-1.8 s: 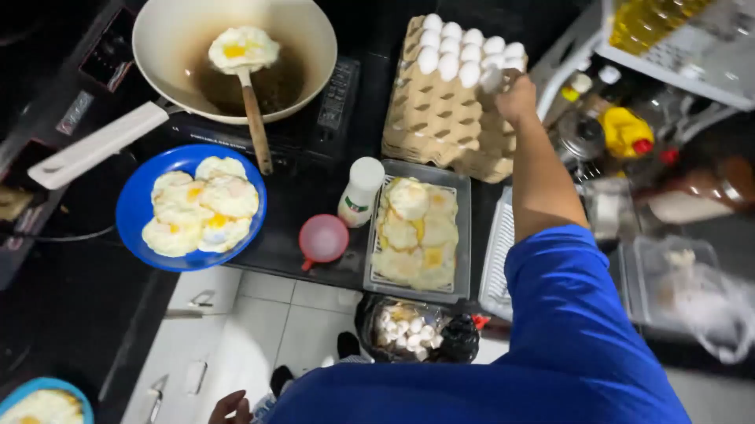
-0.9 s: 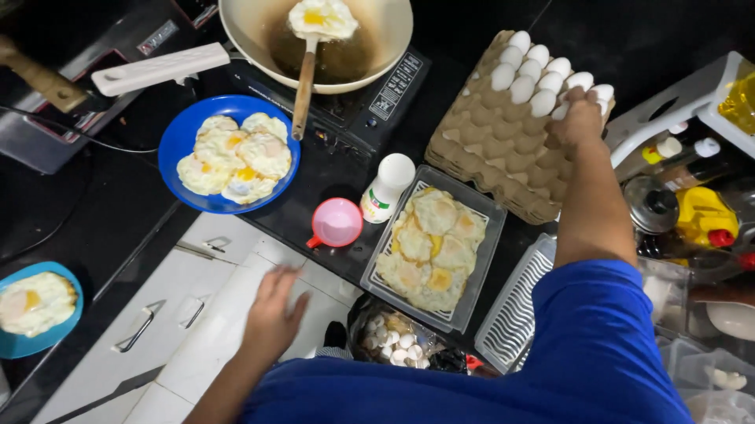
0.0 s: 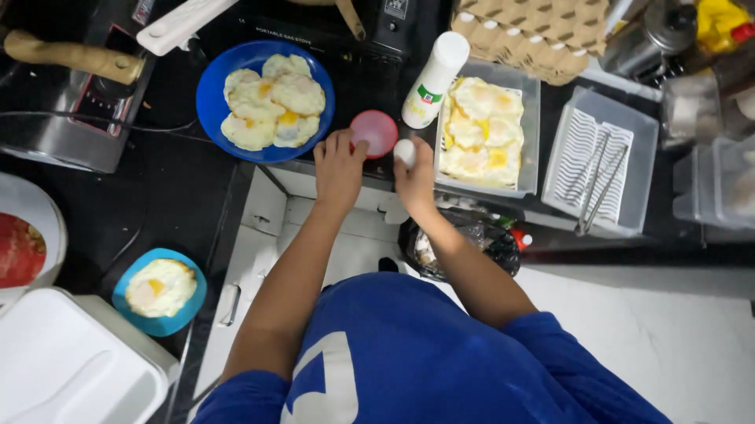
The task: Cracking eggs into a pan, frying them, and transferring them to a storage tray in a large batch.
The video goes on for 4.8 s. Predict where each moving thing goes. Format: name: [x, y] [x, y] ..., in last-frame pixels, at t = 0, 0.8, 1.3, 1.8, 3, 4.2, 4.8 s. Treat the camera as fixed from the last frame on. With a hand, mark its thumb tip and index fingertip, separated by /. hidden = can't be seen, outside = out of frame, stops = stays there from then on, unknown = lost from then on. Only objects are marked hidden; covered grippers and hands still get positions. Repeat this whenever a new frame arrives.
white egg: [405, 152] [400, 152] [406, 116] [382, 113] stops
left hand: [363, 155]/[365, 145] [347, 173]/[346, 157] [382, 131]/[386, 99] [380, 125]/[381, 96] [375, 121]/[376, 97] [362, 125]/[378, 100] [368, 125]/[377, 98]
right hand: [399, 157]/[412, 138] [392, 162]/[406, 139] [405, 110]/[410, 102] [379, 122]/[377, 97] [377, 119]/[372, 97] [395, 114]/[383, 101] [394, 115]/[380, 97]

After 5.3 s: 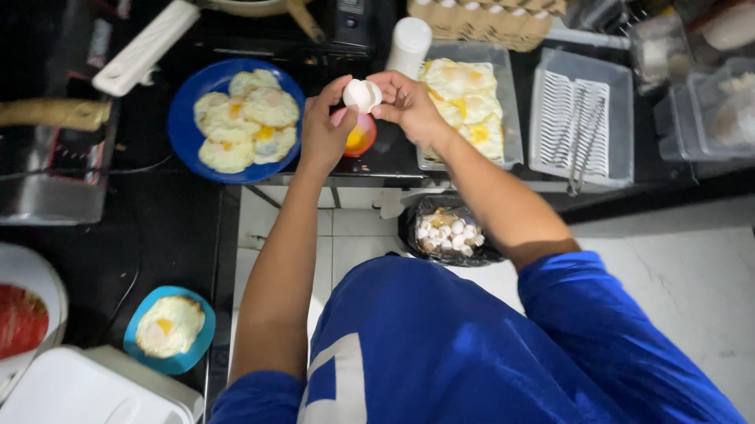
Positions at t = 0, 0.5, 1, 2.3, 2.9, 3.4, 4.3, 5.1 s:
white egg: [362, 95] [474, 229] hidden hidden hidden hidden hidden hidden
small red plastic cup: [356, 134] [356, 134] [356, 134] [356, 134] [356, 134] [356, 134] [329, 147] outside
white salt bottle with green label: [407, 49] [407, 49] [407, 49] [407, 88] [427, 73] [426, 97] [393, 67] [421, 34]
left hand: [352, 113]/[350, 81] [443, 244]/[446, 200] [322, 247]/[319, 226] [303, 274]/[301, 255] [315, 273]/[316, 253] [335, 190]/[324, 169] [315, 173]/[322, 174] outside/[181, 15]
right hand: [370, 112]/[367, 83] [482, 236]/[476, 219] [412, 89]/[451, 50] [393, 95]/[350, 94] [410, 75]/[366, 61] [413, 100]/[369, 88] [380, 79]/[405, 34] [316, 58]/[296, 24]

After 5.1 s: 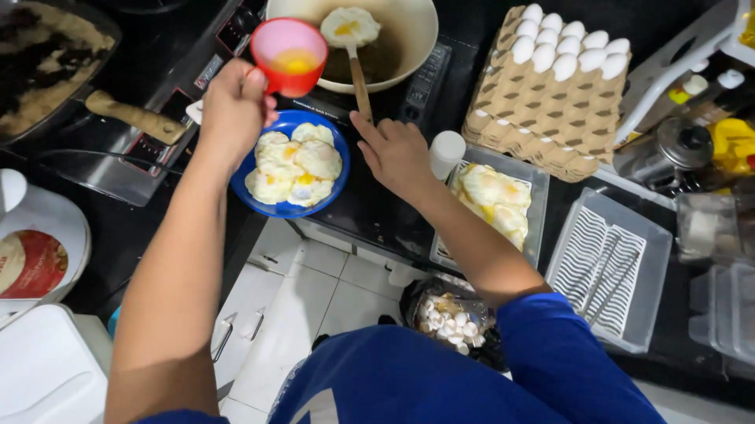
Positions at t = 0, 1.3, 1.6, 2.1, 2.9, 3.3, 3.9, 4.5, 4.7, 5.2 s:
small red plastic cup: [289, 57] [336, 61] [320, 25] [328, 4] outside outside [307, 13] [343, 184] [368, 198] [388, 190]
wooden-handled spatula: [359, 80] [384, 65] [383, 65] [382, 65] [384, 69] [384, 70] [381, 73] [380, 83] stops
fried egg: [349, 27] [350, 26] [353, 24] [359, 21] [364, 20] [367, 21] [354, 19] [351, 27] stops
left hand: [255, 71]/[262, 87] [316, 55]/[316, 54] [319, 39]/[325, 44] [331, 34]/[328, 30] [329, 37]/[336, 23] [330, 37]/[337, 29] [289, 19]/[296, 30] [324, 206]/[331, 215] [355, 217]/[358, 223] [375, 229]/[365, 219]
right hand: [362, 142]/[353, 114] [397, 104]/[393, 84] [397, 104]/[392, 84] [396, 101]/[393, 83] [398, 107]/[394, 85] [403, 113]/[399, 90] [397, 119]/[392, 95] [442, 274]/[448, 267] [426, 300]/[439, 296] [435, 320]/[442, 308]

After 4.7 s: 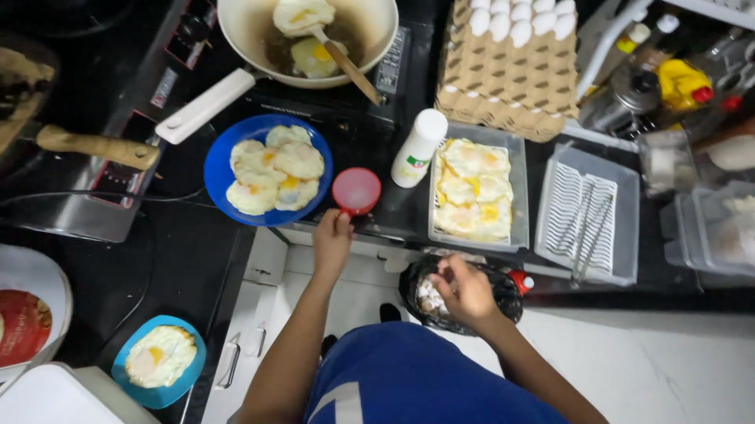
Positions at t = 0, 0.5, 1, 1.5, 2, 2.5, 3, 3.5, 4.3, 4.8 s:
white egg: [520, 33] [520, 33] [520, 33] [523, 33] [563, 34] [633, 213] [566, 226] [552, 248] [398, 220] [406, 216]
small red plastic cup: [355, 191] [373, 179] [375, 199] stops
clear plastic tray of fried eggs: [478, 188] [478, 188] [478, 188] [478, 188] [485, 192] [494, 201] [492, 200] stops
left hand: [345, 212]/[349, 217] [367, 220]/[354, 213] [304, 328]/[293, 317] unknown
right hand: [431, 279]/[442, 272] [443, 295]/[447, 283] [543, 64]/[549, 48] [511, 53]/[513, 27] [555, 45]/[563, 28] [604, 219]/[626, 200] [554, 218]/[571, 213] [544, 241]/[561, 229] [394, 222]/[409, 206] [403, 217]/[417, 201]

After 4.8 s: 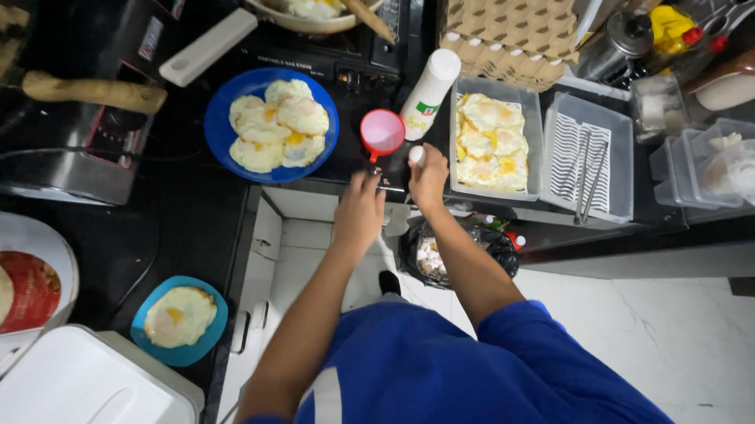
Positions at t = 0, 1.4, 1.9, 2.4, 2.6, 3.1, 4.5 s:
white egg: [418, 155] [397, 131] [390, 134] [393, 133] [392, 129] [388, 127] [383, 127]
left hand: [383, 193]/[378, 177] [396, 144]/[399, 113] [389, 145]/[384, 117] stops
right hand: [411, 161]/[425, 144] [391, 120]/[390, 115] [392, 141]/[389, 120] [392, 140]/[389, 118] [392, 136]/[386, 115] [391, 132]/[386, 113] [385, 137]/[382, 116]

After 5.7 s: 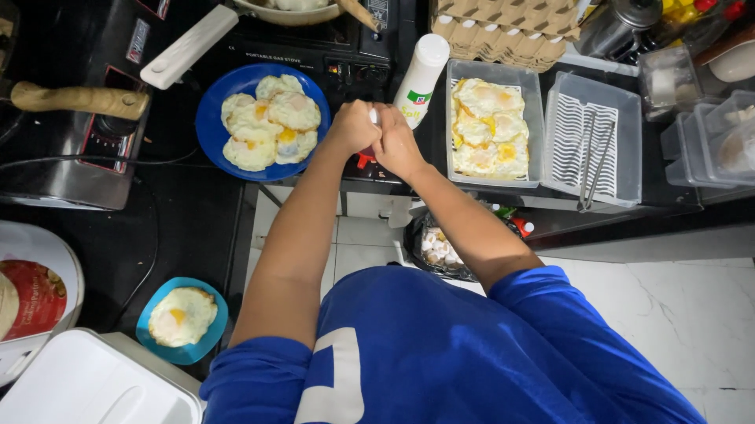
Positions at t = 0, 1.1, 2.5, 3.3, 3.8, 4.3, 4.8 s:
left hand: [377, 136]/[378, 125] [376, 132]/[374, 111] [377, 126]/[374, 98] [372, 120]/[374, 98] [374, 123]/[375, 98] [360, 124]/[369, 95] [357, 124]/[369, 96]

